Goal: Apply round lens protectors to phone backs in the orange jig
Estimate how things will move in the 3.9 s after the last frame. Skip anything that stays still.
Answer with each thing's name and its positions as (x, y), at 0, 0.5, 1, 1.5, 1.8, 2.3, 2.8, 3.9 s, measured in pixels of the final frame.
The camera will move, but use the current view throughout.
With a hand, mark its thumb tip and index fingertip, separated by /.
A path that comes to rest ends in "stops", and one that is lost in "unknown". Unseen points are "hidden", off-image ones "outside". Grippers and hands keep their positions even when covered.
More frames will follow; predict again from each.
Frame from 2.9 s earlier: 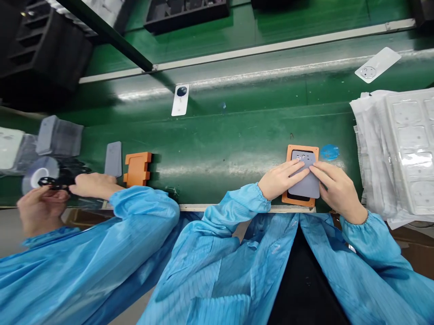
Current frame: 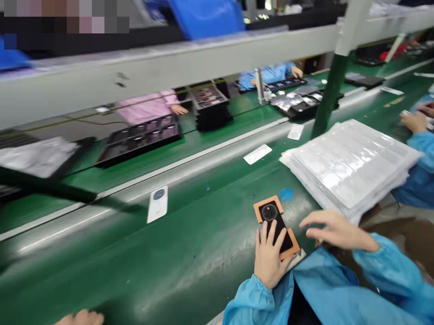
left hand: (292, 262)/(289, 233) (288, 252)/(284, 232) (304, 250)/(303, 244) (349, 191)/(343, 197) (353, 192)/(341, 195) (352, 202)/(348, 210) (366, 211)/(357, 201) (384, 201)/(378, 205)
right hand: (300, 243)/(292, 236) (374, 217)/(373, 221) (381, 204)/(383, 211) (392, 196)/(392, 202) (385, 207)/(374, 221) (379, 212)/(367, 216) (385, 204)/(378, 212) (372, 205)/(368, 208)

